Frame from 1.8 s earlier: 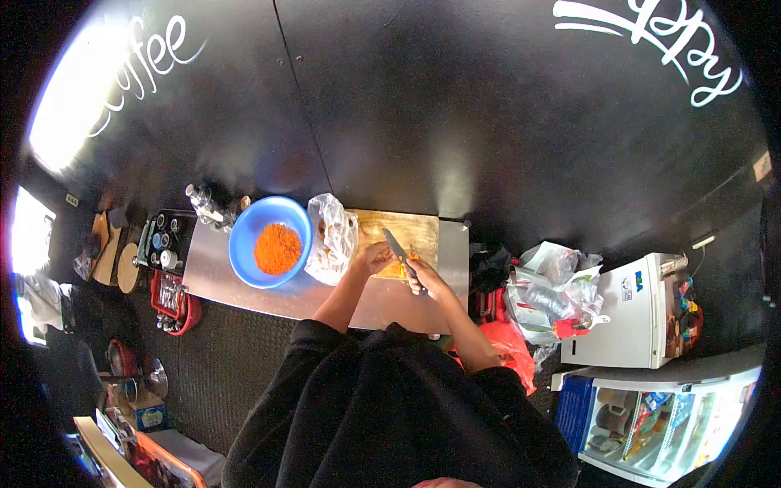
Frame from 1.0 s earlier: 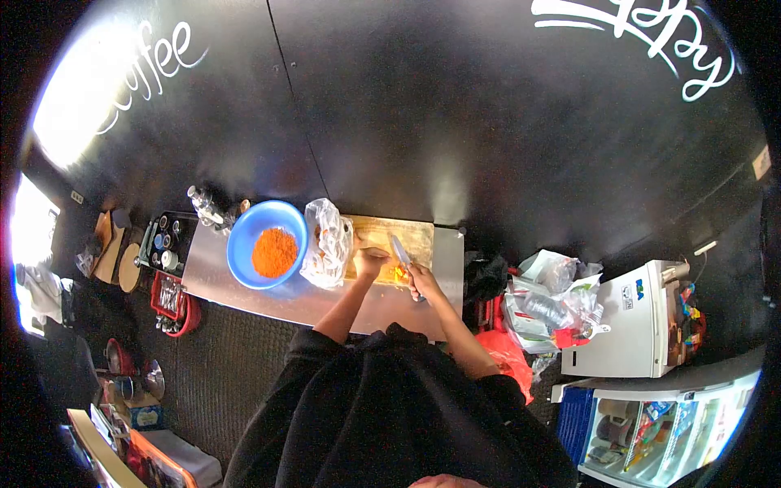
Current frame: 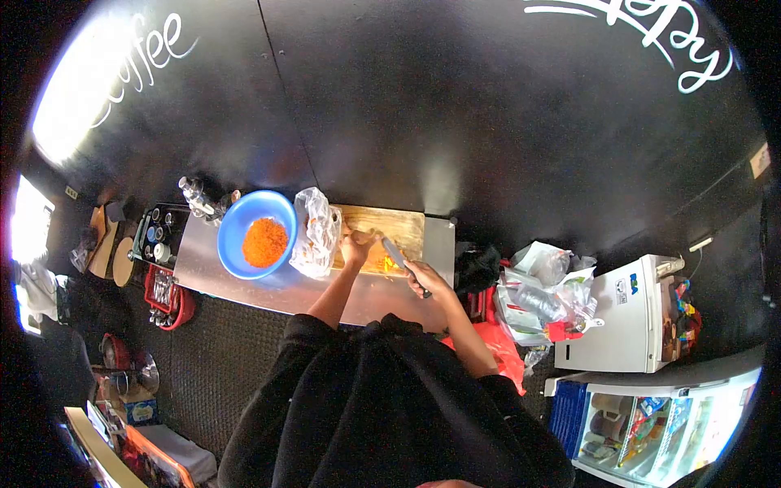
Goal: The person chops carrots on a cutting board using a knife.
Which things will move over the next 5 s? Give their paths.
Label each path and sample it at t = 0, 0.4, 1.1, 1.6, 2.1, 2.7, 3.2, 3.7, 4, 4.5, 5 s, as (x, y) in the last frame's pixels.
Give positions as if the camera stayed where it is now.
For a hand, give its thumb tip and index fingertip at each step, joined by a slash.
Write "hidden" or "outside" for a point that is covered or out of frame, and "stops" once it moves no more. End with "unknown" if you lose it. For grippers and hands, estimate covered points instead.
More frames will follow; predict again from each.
kitchen knife with black handle: (404, 265) (391, 256) (422, 261) (421, 271) (428, 273) (411, 272) (408, 268) (403, 266) stops
left hand: (377, 238)/(366, 238) (361, 237)/(366, 238) (371, 256)/(375, 248) (388, 263)/(406, 250) (389, 265)/(406, 259) (392, 263)/(394, 247) (398, 263)/(403, 260) (395, 263)/(394, 263) (393, 265)/(395, 263) (394, 267)/(392, 264) (390, 258)/(391, 248)
right hand: (406, 261)/(405, 275) (398, 270)/(405, 260) (426, 274)/(430, 272) (424, 283)/(426, 284) (431, 286)/(434, 286) (413, 283)/(414, 283) (406, 274)/(411, 275) (398, 278)/(408, 276) (397, 276)/(407, 271) (394, 275)/(407, 269) (397, 272)/(409, 264)

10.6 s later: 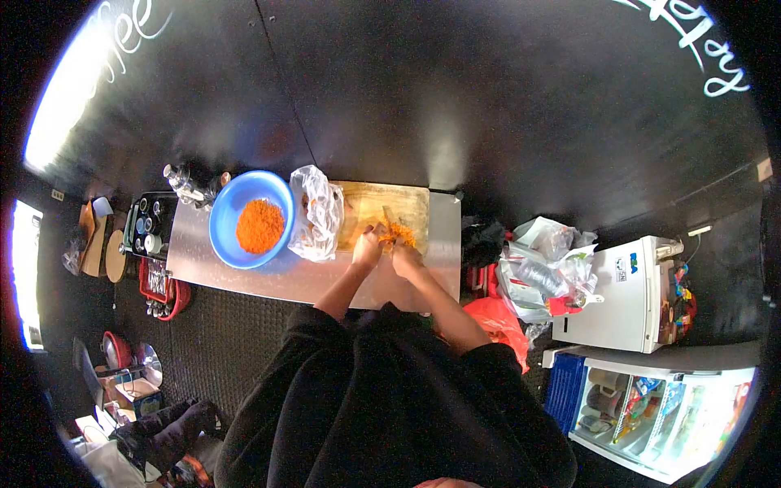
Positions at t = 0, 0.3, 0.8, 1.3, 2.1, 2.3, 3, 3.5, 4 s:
left hand: (386, 240)/(385, 230) (385, 240)/(384, 232) (382, 242)/(384, 231) (379, 241)/(381, 238) (377, 241)/(380, 240) (376, 241)/(379, 241) (376, 239)/(372, 232) (377, 245)/(375, 241) (373, 241)/(370, 238)

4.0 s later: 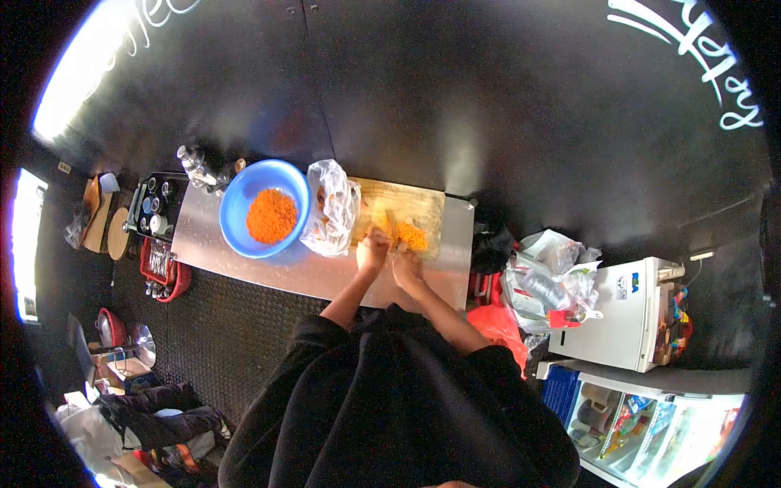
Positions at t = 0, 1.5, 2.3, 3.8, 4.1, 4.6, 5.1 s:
kitchen knife with black handle: (397, 242) (399, 243) (420, 241) (412, 240) (407, 240) (420, 239) (420, 248)
left hand: (387, 241)/(384, 237) (385, 249)/(386, 242) (400, 247)/(400, 231) (399, 245)/(401, 234) (397, 246)/(399, 234) (396, 237)/(398, 233) (402, 252)/(400, 254)
right hand: (396, 253)/(403, 246) (398, 255)/(407, 249) (418, 252)/(426, 249) (411, 250)/(415, 243) (406, 255)/(416, 245) (422, 246)/(426, 243) (421, 260)/(430, 254)

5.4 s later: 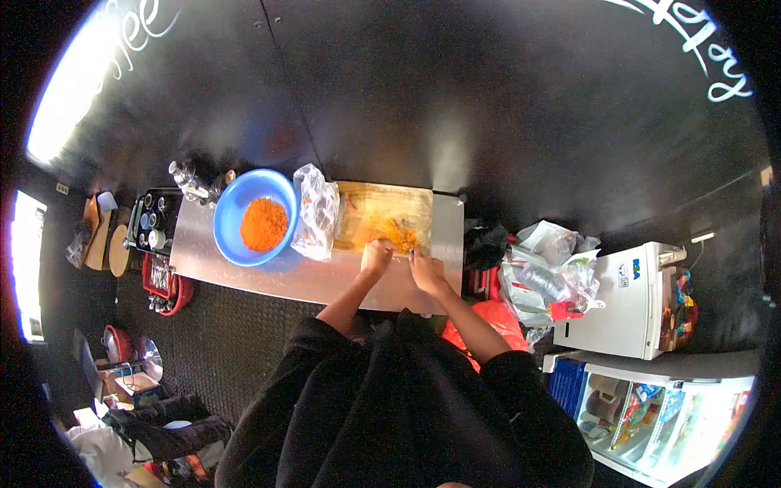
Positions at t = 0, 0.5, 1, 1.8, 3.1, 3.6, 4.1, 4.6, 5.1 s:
kitchen knife with black handle: (409, 246) (409, 243) (406, 243) (404, 239) (408, 239) (420, 245) (430, 254) (424, 239) (411, 226)
left hand: (390, 249)/(390, 250) (390, 248)/(388, 251) (390, 246)/(391, 245) (394, 242)/(395, 242) (394, 228)/(389, 225) (420, 234)/(389, 205) (404, 211)/(388, 197) (391, 213)/(389, 217) (413, 219)/(374, 200)
right hand: (410, 258)/(419, 253) (408, 251)/(417, 246) (406, 254)/(413, 249) (403, 250)/(412, 241) (414, 234)/(408, 250) (433, 238)/(423, 259) (443, 247)/(434, 268) (433, 243)/(430, 250) (430, 237)/(437, 230)

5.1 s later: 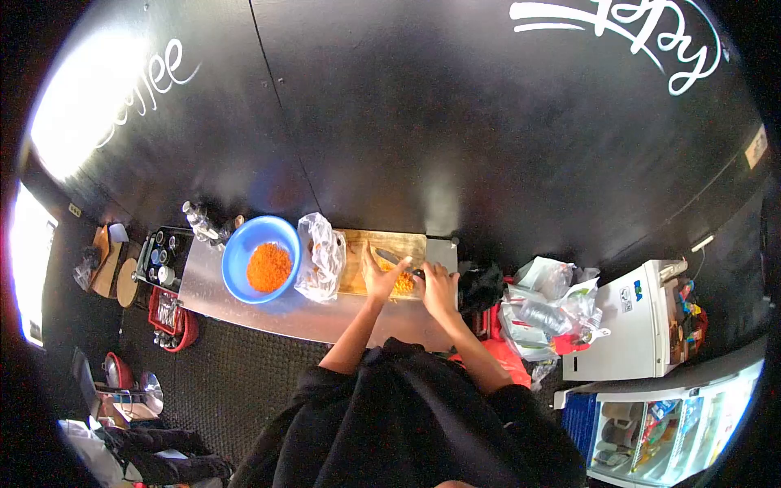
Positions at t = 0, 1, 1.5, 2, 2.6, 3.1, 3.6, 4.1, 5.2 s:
kitchen knife with black handle: (403, 265) (412, 269) (411, 274) (422, 290) (405, 284) (392, 286) stops
left hand: (404, 259)/(369, 243) (390, 251)/(365, 228) (381, 255)/(377, 255) (365, 282)/(363, 274) (381, 285)/(381, 279) (386, 284)/(383, 279) (385, 282)/(382, 279) (383, 283)/(382, 281) (378, 274)/(378, 269)
right hand: (421, 275)/(427, 267) (424, 278)/(432, 277) (425, 285)/(432, 285) (423, 297)/(432, 296) (405, 292)/(414, 287) (394, 293)/(401, 291) (388, 294)/(397, 293) (388, 287)/(396, 287) (392, 281)/(401, 280)

